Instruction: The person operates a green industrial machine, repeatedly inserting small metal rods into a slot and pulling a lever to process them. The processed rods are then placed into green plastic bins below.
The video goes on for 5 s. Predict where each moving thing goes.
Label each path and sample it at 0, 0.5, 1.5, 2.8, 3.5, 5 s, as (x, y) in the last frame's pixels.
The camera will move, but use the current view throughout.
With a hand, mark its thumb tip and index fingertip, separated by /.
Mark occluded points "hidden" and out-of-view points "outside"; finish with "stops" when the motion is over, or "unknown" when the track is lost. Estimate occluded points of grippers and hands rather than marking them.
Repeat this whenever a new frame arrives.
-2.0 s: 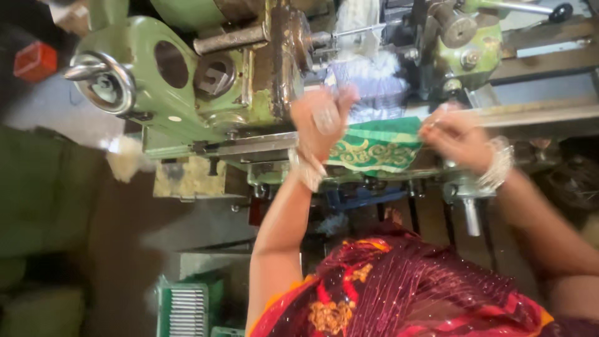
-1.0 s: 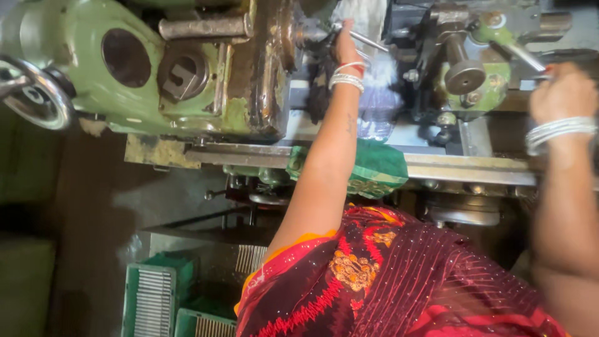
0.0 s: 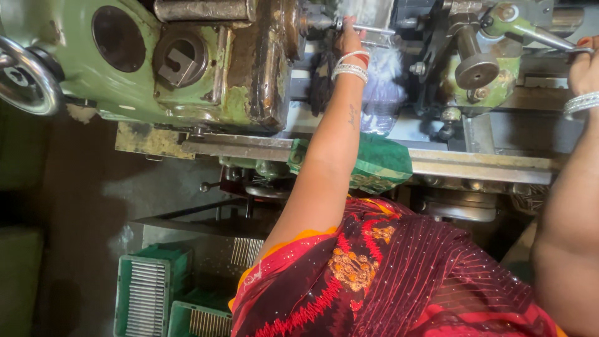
metal lever with black knob: (548, 38) (548, 38) (533, 39) stops
small steel rod: (368, 29) (368, 26) (361, 16) stops
small steel rod: (373, 43) (374, 40) hidden (260, 209) (267, 210) hidden
left hand: outside/(353, 3) outside (395, 58)/(380, 42) (264, 212)/(255, 206) (276, 209)/(266, 202) (243, 327)/(245, 328)
right hand: (588, 31)/(576, 28) (585, 37)/(578, 34) outside (275, 196)/(278, 199) (287, 204)/(286, 203) unknown

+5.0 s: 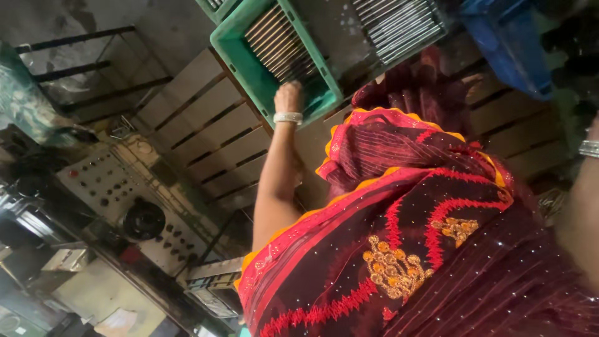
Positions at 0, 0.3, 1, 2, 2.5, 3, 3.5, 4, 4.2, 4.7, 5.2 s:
left hand: (296, 80)/(296, 82) (307, 83)/(309, 87) outside outside outside/(598, 25) outside outside unknown

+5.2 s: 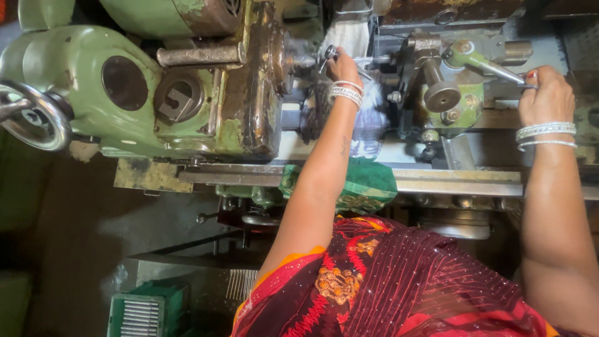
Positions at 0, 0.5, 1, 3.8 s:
small steel rod: (358, 71) (356, 68) (355, 71) (338, 92)
small steel rod: (361, 60) (356, 61) (353, 63) (349, 61)
left hand: (335, 39)/(338, 46) (333, 38)/(334, 47) (332, 35)/(339, 42) (345, 90)/(337, 86)
right hand: (537, 80)/(533, 86) (539, 81)/(534, 86) (534, 89)/(526, 85) outside

